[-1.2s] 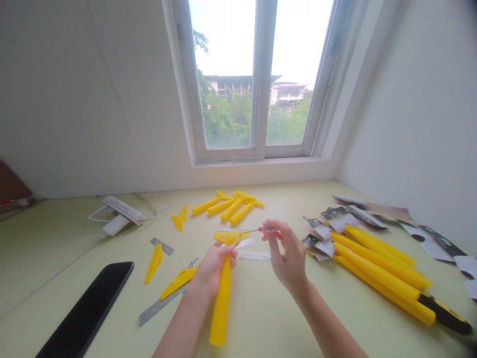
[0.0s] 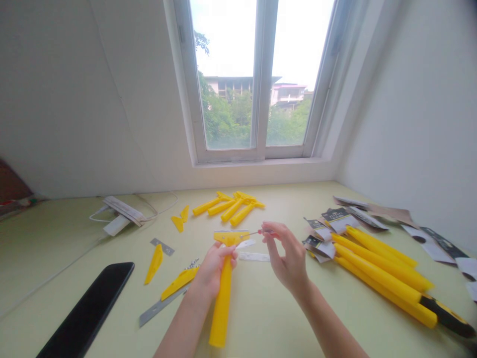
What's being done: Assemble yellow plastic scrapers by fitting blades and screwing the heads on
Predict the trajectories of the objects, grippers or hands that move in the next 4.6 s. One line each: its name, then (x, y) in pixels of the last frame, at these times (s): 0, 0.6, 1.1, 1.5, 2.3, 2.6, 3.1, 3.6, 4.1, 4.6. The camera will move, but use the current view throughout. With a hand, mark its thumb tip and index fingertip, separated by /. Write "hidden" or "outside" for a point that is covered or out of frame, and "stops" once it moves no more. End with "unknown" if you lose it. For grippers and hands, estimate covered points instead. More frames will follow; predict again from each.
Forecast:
small screwdriver: (261, 232) (257, 236) (253, 237) (252, 239) (259, 235) (257, 236) (257, 236) (263, 235) stops
right hand: (269, 238)/(264, 226) (265, 244)/(255, 233) (263, 250)/(249, 240) (262, 251)/(249, 235) (269, 242)/(263, 230) (266, 243)/(260, 232) (265, 242)/(260, 229) (268, 239)/(269, 226) (273, 239)/(265, 219) (270, 237)/(263, 230)

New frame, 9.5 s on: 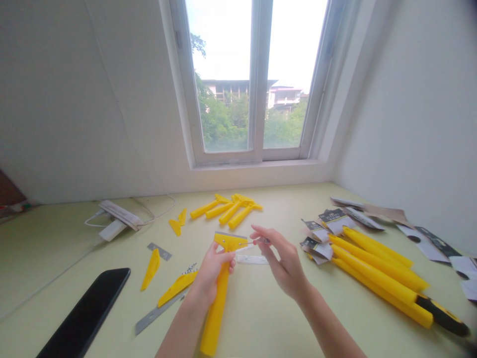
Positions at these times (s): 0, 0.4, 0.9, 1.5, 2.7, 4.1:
yellow plastic scraper: (221, 288) (221, 288) (222, 289) (221, 289) (243, 267) (241, 257)
small screwdriver: (257, 242) (257, 241) (263, 237) (259, 240) (267, 239) (267, 239)
black and white cardboard sleeve: (465, 271) (465, 271) (465, 271) (465, 271) (465, 271) (460, 258)
left hand: (237, 254)/(231, 242) (237, 255)/(232, 244) (238, 255)/(232, 246) (237, 254)/(233, 243) (238, 239)/(217, 218) (232, 240)/(233, 230)
right hand: (263, 245)/(255, 229) (261, 243)/(256, 240) (271, 237)/(265, 226) (265, 241)/(259, 231) (240, 261)/(234, 243) (468, 268)/(455, 260)

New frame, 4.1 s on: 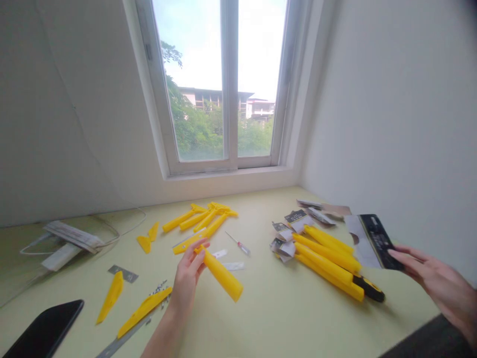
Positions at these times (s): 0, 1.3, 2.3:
yellow plastic scraper: (212, 266) (190, 249) (191, 248)
black and white cardboard sleeve: (373, 242) hidden (224, 242)
left hand: (203, 250)/(205, 240) (181, 248)/(179, 244) (189, 246)/(189, 241)

